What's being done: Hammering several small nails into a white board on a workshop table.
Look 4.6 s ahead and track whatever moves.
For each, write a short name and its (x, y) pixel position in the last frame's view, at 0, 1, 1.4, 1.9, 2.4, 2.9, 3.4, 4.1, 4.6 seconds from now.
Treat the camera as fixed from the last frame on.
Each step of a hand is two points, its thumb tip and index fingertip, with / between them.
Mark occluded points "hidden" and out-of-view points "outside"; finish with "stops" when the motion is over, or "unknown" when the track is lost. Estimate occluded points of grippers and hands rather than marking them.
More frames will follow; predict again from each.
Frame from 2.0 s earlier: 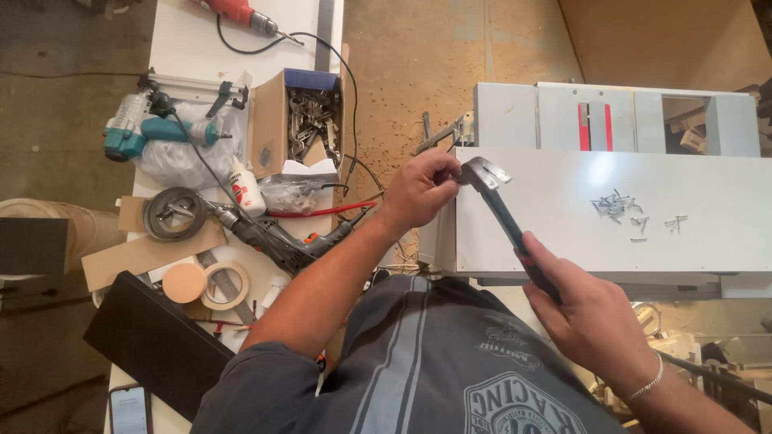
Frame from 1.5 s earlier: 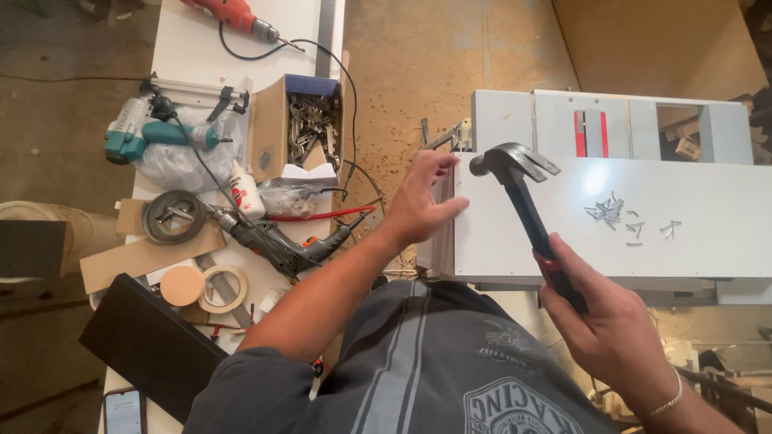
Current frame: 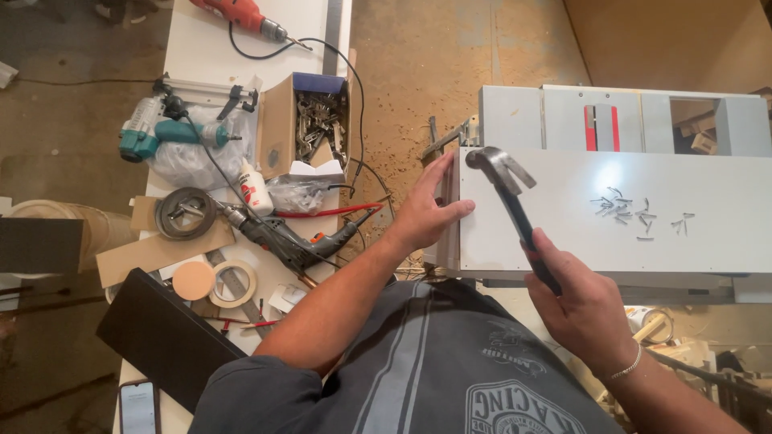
claw hammer with black and red handle: (519, 217) (551, 234) (608, 284) outside outside outside outside outside (758, 294)
left hand: (470, 203)/(452, 151) (471, 173)/(460, 153) (473, 184)/(456, 130) (568, 197)/(560, 186) (594, 221)/(585, 223) (589, 218)/(583, 225) (623, 239)/(636, 221) (618, 236)/(621, 249) (648, 249)/(651, 251)
right hand: (533, 279)/(538, 232) (550, 301)/(572, 255) (601, 343)/(639, 308) (758, 355)/outside (752, 347)/outside (761, 345)/outside (765, 337)/outside (756, 338)/outside (732, 337)/(770, 297)

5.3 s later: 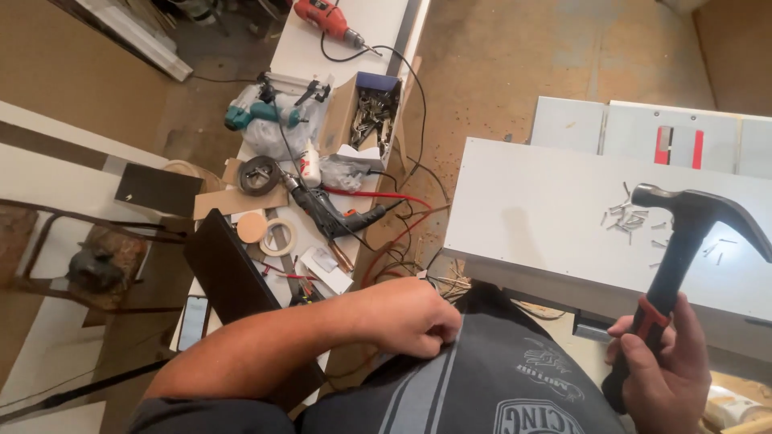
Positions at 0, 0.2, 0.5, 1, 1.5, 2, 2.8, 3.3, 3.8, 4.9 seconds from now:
claw hammer with black and red handle: (665, 287) (621, 279) (574, 284) (510, 276) (496, 267) (489, 271) (500, 263) (494, 262) (503, 260) (493, 257)
small steel nail: (485, 248) (426, 245) (449, 204) (445, 205) (444, 205) (444, 205) (439, 199) (439, 199) (439, 199) hidden
left hand: (428, 339)/(441, 344) (428, 239)/(431, 243) (453, 213)/(455, 213) (450, 210)/(451, 213) (451, 210)/(452, 213) (452, 210)/(453, 211) (449, 219)/(461, 204) (455, 243)/(458, 200) (454, 239)/(451, 188) (446, 236)/(446, 202)
right hand: (627, 339)/(667, 288) (590, 326)/(631, 275) (537, 353)/(593, 291) (505, 351)/(529, 295) (491, 342)/(511, 287) (492, 341)/(503, 288) (498, 343)/(516, 287) (492, 335)/(508, 283) (495, 338)/(515, 282) (494, 320)/(505, 277)

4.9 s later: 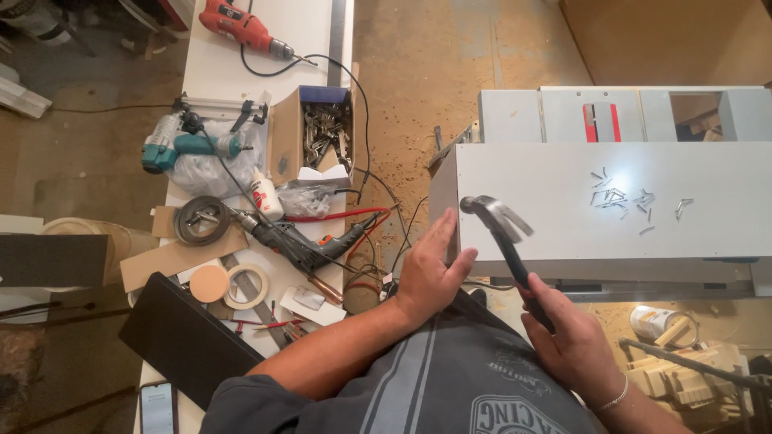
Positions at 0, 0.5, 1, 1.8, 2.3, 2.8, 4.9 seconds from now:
claw hammer with black and red handle: (513, 258) (502, 261) (541, 267) (708, 286) (537, 175) (521, 182) outside
left hand: (472, 250)/(453, 213) (474, 250)/(457, 211) (479, 253)/(472, 222) (487, 227)/(475, 183) (479, 188)/(450, 145) (480, 182)/(456, 140) (572, 183)/(583, 176)
right hand: (529, 319)/(533, 276) (523, 321)/(520, 278) (543, 333)/(562, 293) (678, 336)/(708, 295) (560, 234)/(554, 179) (539, 240)/(533, 190) outside

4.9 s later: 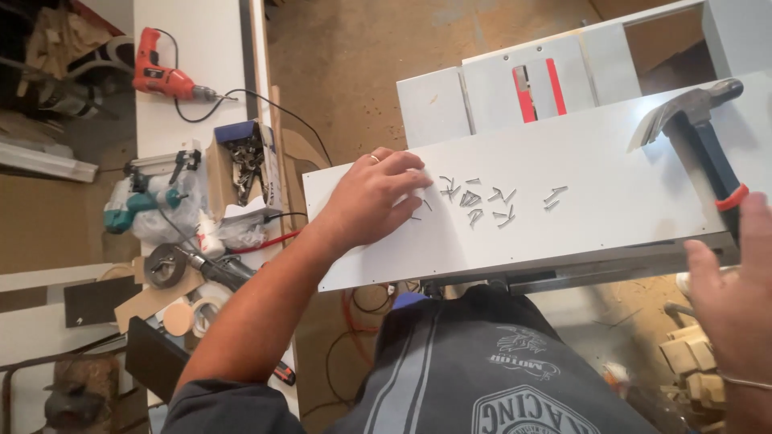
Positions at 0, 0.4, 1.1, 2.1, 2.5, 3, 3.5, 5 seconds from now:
pile of small nails: (473, 200) (473, 200) (476, 198) (492, 204) (492, 204) (490, 202) (490, 201) (483, 203)
left hand: (418, 199)/(429, 189) (420, 185)/(430, 158) (453, 187)/(451, 178) (386, 181)/(386, 184) (413, 211)/(420, 191) (449, 227)/(468, 198) (451, 242)/(474, 210) (450, 212)/(439, 205)
right hand: (675, 247)/(721, 203) (470, 263)/(478, 222) (486, 178)/(480, 167) (524, 167)/(505, 153) (567, 187)/(543, 163) (528, 241)/(521, 225) (543, 210)/(519, 185) (490, 272)/(485, 257)

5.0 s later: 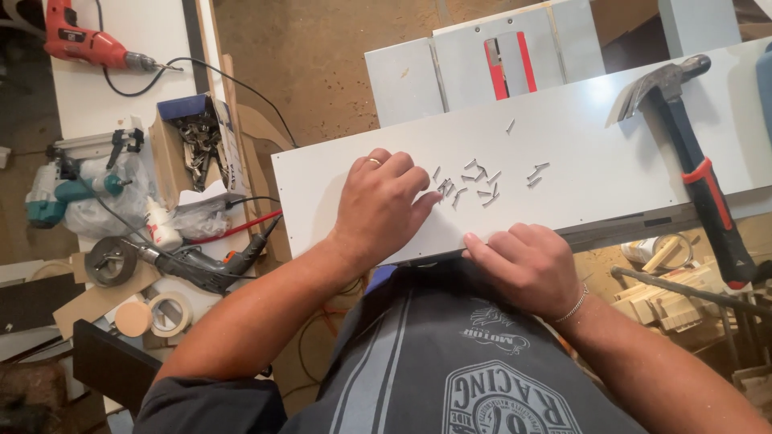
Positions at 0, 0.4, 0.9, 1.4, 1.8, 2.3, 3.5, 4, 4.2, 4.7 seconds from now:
pile of small nails: (466, 184) (466, 184) (450, 188) (469, 183) (469, 183) (469, 183) (475, 177) hidden hidden hidden
left hand: (431, 195)/(421, 188) (433, 204)/(424, 198) (435, 233)/(425, 230) (429, 261)/(423, 258) (462, 166)/(454, 180) (468, 143)/(473, 140) (471, 190)/(483, 163) (472, 220)/(470, 196) (476, 219)/(470, 194) (459, 206)/(453, 199)
right hand: (474, 255)/(468, 239) (524, 143)/(537, 155) (460, 185)/(451, 160) (499, 148)/(499, 121) (565, 177)/(564, 163) (542, 224)/(543, 209) (558, 201)/(552, 182) (525, 190)/(518, 162) (568, 173)/(560, 150) (525, 178)/(526, 177)

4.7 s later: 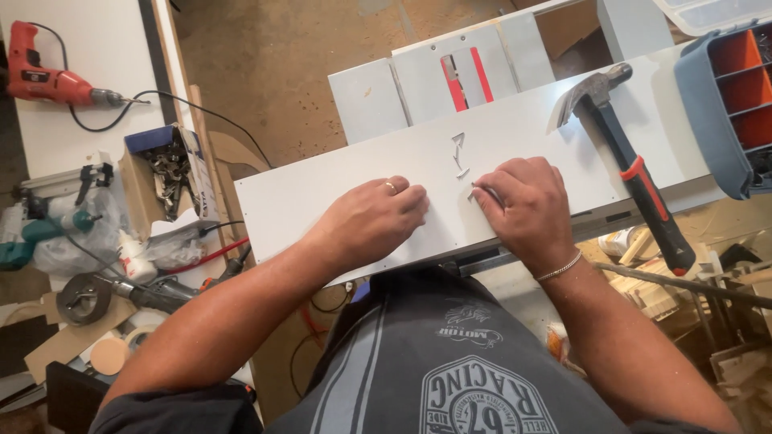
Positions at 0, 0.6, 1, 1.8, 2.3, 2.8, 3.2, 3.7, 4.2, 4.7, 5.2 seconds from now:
claw hammer with black and red handle: (626, 158) (626, 158) (626, 158) (626, 158) (630, 159) (682, 162) (672, 169) stops
pile of small nails: hidden (374, 212) (374, 228) (385, 234) (471, 254) stops
small steel nail: hidden hidden hidden hidden hidden hidden hidden (465, 141) (465, 133) (424, 166) hidden
left hand: (419, 219)/(413, 212) (365, 272)/(351, 239) (381, 303)/(386, 264) (440, 258)/(431, 241) (443, 173)/(439, 179) (460, 190)/(462, 191) (461, 190)/(468, 187) (459, 148)/(461, 150) (454, 136)/(454, 139) (418, 169)/(417, 171) (467, 138)/(449, 129)
right hand: (477, 187)/(479, 186) (389, 175)/(378, 159) (315, 179)/(309, 201) (479, 221)/(471, 212) (653, 224)/(652, 160) (704, 226)/(695, 158) (702, 230)/(686, 165) (703, 235)/(687, 173) (704, 234)/(688, 172) stops

